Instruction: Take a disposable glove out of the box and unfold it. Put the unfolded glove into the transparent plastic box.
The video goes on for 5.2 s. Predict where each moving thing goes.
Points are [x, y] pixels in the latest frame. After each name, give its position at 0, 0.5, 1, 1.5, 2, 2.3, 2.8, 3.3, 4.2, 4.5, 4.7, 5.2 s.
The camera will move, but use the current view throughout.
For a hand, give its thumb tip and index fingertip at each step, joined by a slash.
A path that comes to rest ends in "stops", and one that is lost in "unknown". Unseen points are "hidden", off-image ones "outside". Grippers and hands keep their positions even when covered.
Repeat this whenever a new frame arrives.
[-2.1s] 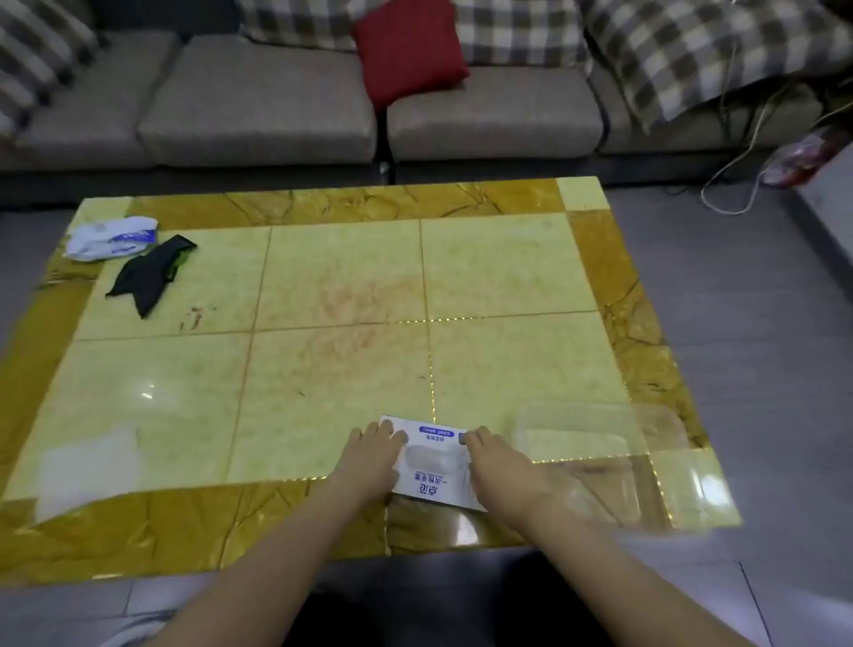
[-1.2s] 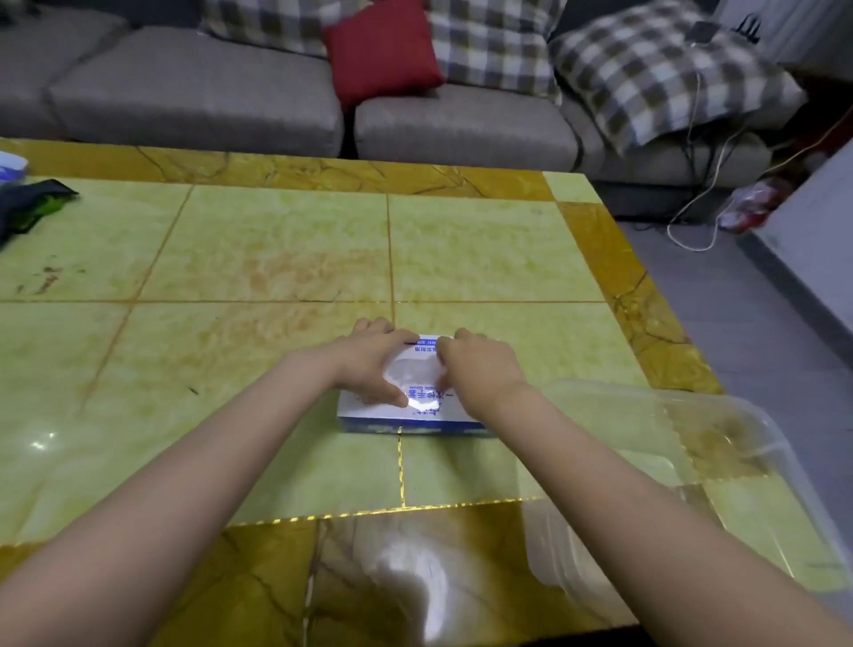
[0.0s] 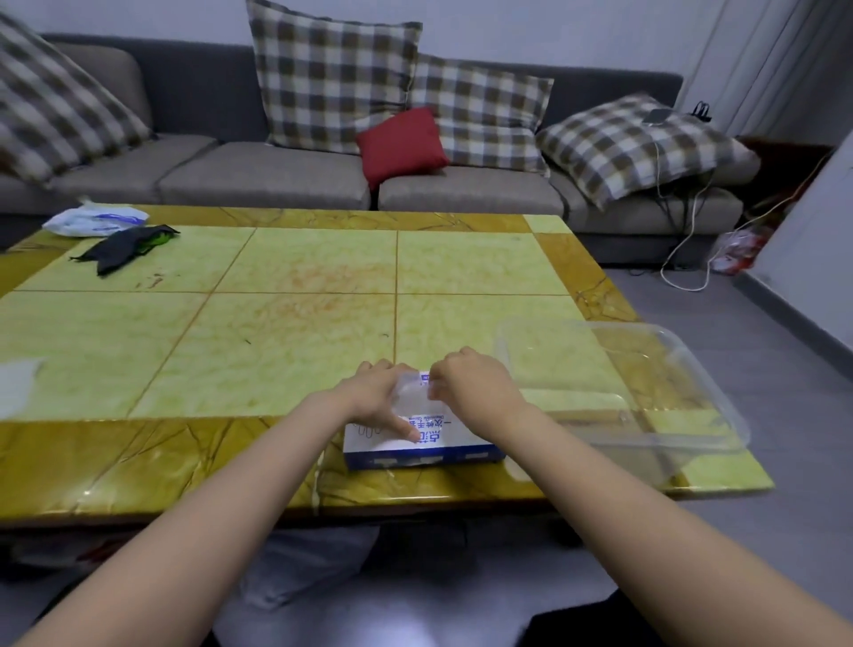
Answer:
clear disposable glove: [417, 394] [468, 366] [505, 318] [535, 353] [558, 319] [567, 326] [577, 358] [589, 357] [593, 379] [578, 407] [579, 418] [566, 399]
left hand: [422, 433]/[420, 368] [421, 441]/[416, 371] [421, 425]/[425, 368] [533, 339]/[533, 334] [523, 284]/[527, 297] [554, 311]/[541, 329] [534, 332]/[524, 341] [546, 339]/[539, 341] [518, 363]/[543, 374] [519, 414]/[512, 416] [529, 438]/[506, 426] [528, 339]/[531, 333]
right hand: [429, 383]/[426, 367] [517, 318]/[505, 321] [570, 274]/[560, 284] [565, 324]/[561, 334] [590, 323]/[611, 268] [588, 324]/[578, 344] [660, 349]/[644, 295] [600, 336]/[602, 340] [630, 399]/[609, 410] [614, 440]/[592, 437] [583, 403]/[568, 399] [535, 381]/[528, 371]

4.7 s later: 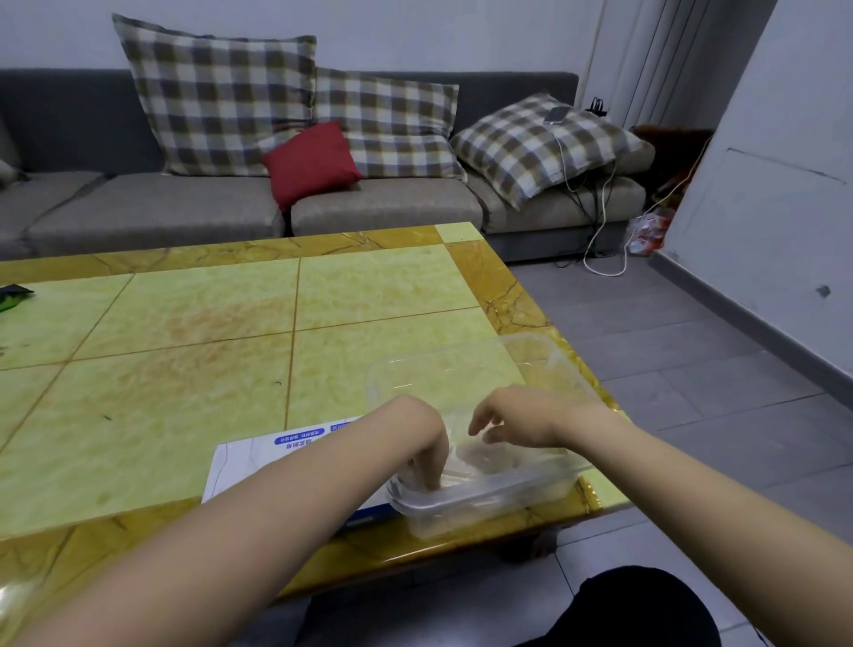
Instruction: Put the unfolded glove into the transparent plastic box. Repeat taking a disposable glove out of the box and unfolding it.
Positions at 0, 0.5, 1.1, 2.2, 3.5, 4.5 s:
clear disposable glove: [473, 456] [445, 450] stops
clear disposable glove: hidden hidden hidden [294, 464] [335, 432] [384, 366]
left hand: [429, 483]/[411, 470] [403, 381]/[412, 371] [329, 454]/[326, 389] [289, 519]/[298, 421] [308, 450]/[311, 431] [340, 341]/[348, 348]
right hand: [481, 435]/[470, 431] [413, 429]/[412, 414] [367, 459]/[355, 401] [307, 444]/[299, 443] [390, 364]/[381, 372] [392, 341]/[418, 358]

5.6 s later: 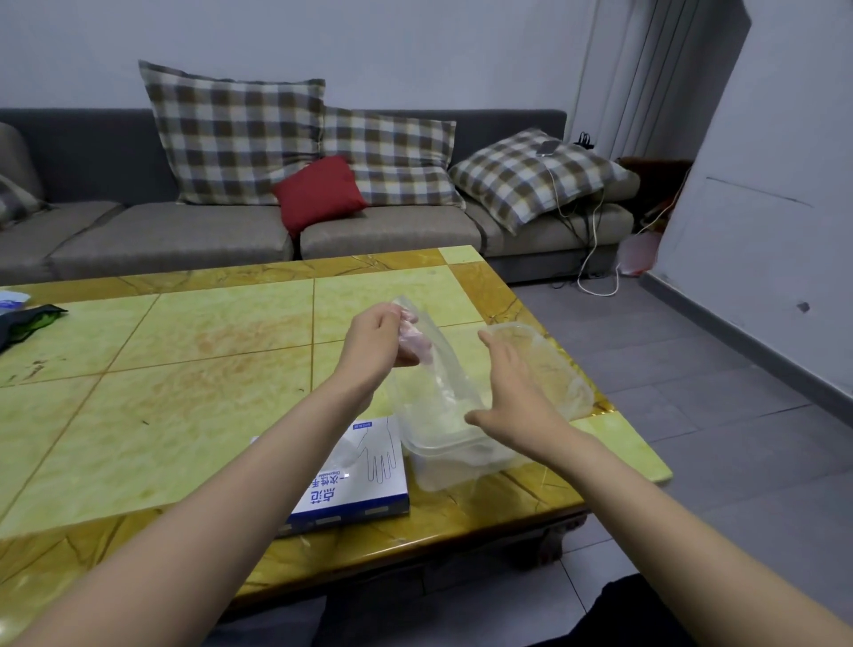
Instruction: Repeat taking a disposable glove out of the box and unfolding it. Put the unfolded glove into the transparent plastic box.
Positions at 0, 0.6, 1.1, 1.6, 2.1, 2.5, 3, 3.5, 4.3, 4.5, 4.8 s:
clear disposable glove: [435, 370] [467, 374] [468, 360] [467, 342] [469, 398] [467, 415] stops
left hand: [387, 306]/[414, 320] [464, 322]/[443, 310] [429, 305]/[439, 308] [432, 369]/[444, 376] [421, 440]/[435, 437] [440, 415]/[453, 394] [448, 430]/[449, 407] [335, 389]/[342, 383] [328, 505]/[330, 435] stops
right hand: [465, 411]/[476, 331] [508, 338]/[496, 337] [508, 325]/[507, 323] [538, 350]/[507, 370] [515, 407]/[494, 419] [492, 415]/[462, 386] [482, 409]/[471, 395] [362, 401]/[342, 377] [375, 414]/[352, 401] [342, 439]/[342, 415] [358, 432]/[350, 422]

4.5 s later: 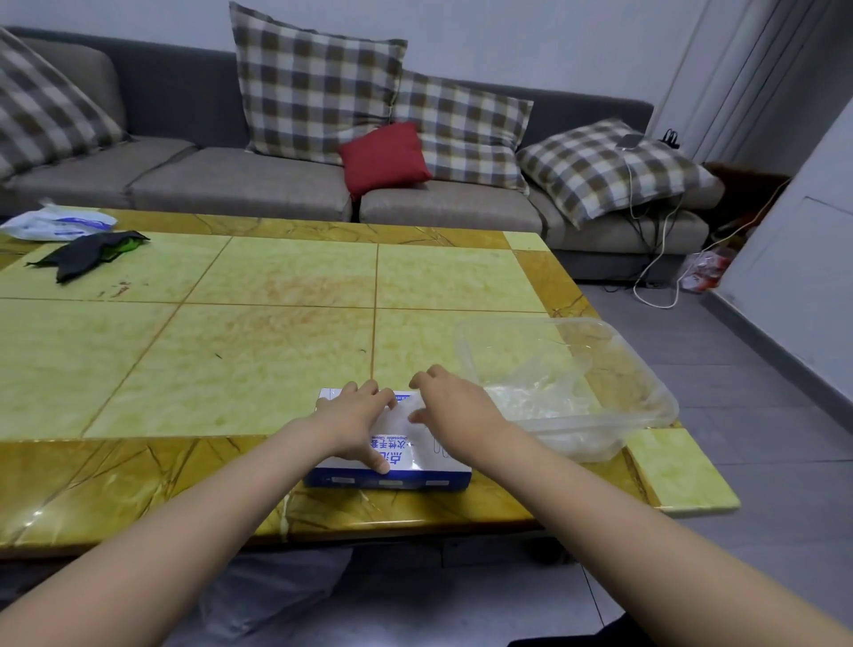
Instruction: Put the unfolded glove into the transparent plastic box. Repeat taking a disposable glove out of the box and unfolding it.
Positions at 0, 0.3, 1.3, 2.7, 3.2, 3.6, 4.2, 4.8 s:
clear disposable glove: [397, 419] [401, 420] [442, 374] [534, 340] [582, 261] [561, 347] [576, 344] [576, 354]
left hand: [392, 465]/[397, 398] [392, 466]/[397, 400] [391, 464]/[395, 401] [499, 285]/[505, 290] [515, 240]/[506, 232] [493, 342]/[494, 319] [508, 352]/[518, 321] [520, 352]/[530, 349]
right hand: [415, 405]/[414, 382] [430, 401]/[421, 390] [504, 302]/[502, 310] [584, 334]/[565, 327] [661, 303]/[641, 281] [618, 380]/[581, 396] [603, 361]/[569, 369] [569, 369]/[608, 373]

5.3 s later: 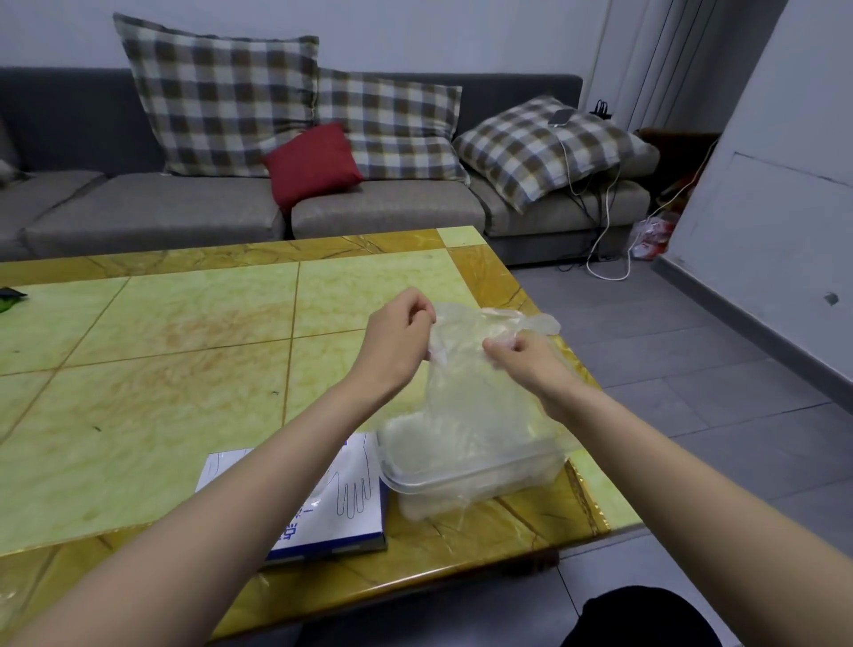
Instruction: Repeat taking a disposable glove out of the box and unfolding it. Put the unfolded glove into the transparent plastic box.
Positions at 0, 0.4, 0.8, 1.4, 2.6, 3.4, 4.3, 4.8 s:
clear disposable glove: [475, 370] [463, 394] [462, 415] [461, 439] [454, 451] stops
clear disposable glove: hidden hidden hidden hidden [261, 502] [269, 449] [300, 420] [405, 374]
left hand: [417, 314]/[433, 321] [399, 360]/[415, 358] [427, 376]/[429, 367] [423, 469]/[455, 426] [284, 502]/[284, 461] [293, 522]/[280, 466] [356, 355]/[354, 366] [363, 299]/[365, 309]
right hand: [481, 340]/[498, 357] [485, 384]/[503, 395] [480, 403]/[502, 406] [503, 448]/[468, 431] [303, 471]/[301, 456] [376, 363]/[378, 371] [357, 395]/[367, 320] [486, 325]/[490, 330]

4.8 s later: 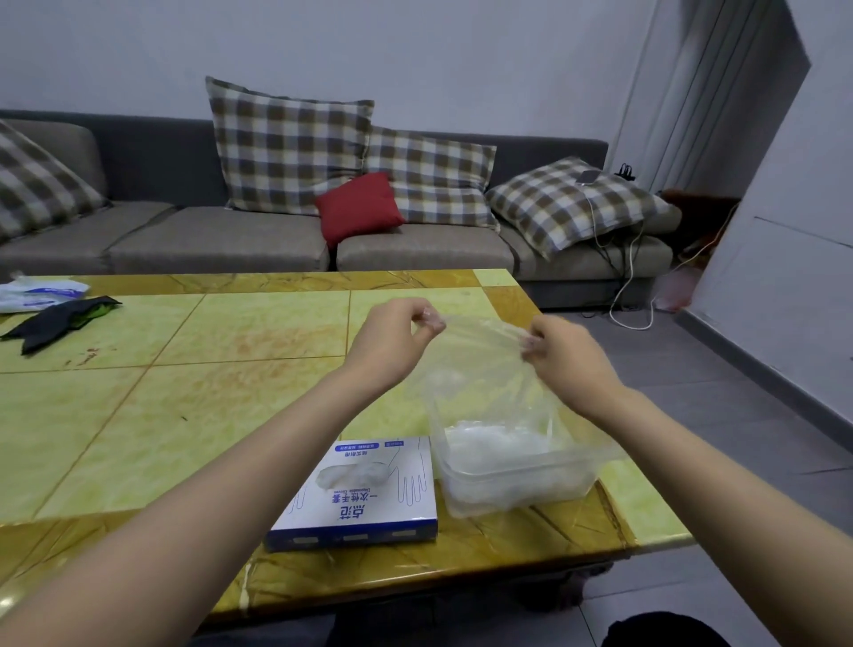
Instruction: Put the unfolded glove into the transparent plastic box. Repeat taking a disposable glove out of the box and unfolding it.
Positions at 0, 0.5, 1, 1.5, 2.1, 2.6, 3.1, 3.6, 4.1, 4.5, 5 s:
clear disposable glove: [482, 370] [518, 387] [514, 429] [512, 435] [509, 446] [494, 449] stops
clear disposable glove: hidden hidden hidden hidden hidden [357, 472] [357, 472] [366, 466] [364, 464] [366, 458] [373, 456]
left hand: [439, 316]/[438, 325] [477, 402]/[481, 403] [469, 434]/[481, 437] [492, 447]/[470, 449] [461, 468]/[491, 435] [428, 375]/[437, 362] [358, 512]/[366, 448] [362, 511]/[366, 445] [365, 510]/[364, 443] [363, 511]/[358, 446] [366, 481]/[350, 438]
right hand: [534, 345]/[539, 349] [582, 387]/[550, 394] [558, 444]/[534, 438] [533, 447]/[528, 448] [545, 461]/[514, 433] [468, 373]/[447, 349] [368, 471]/[365, 448] [390, 451]/[380, 457] [365, 466]/[365, 440] [376, 446]/[374, 450] [373, 458]/[383, 432]

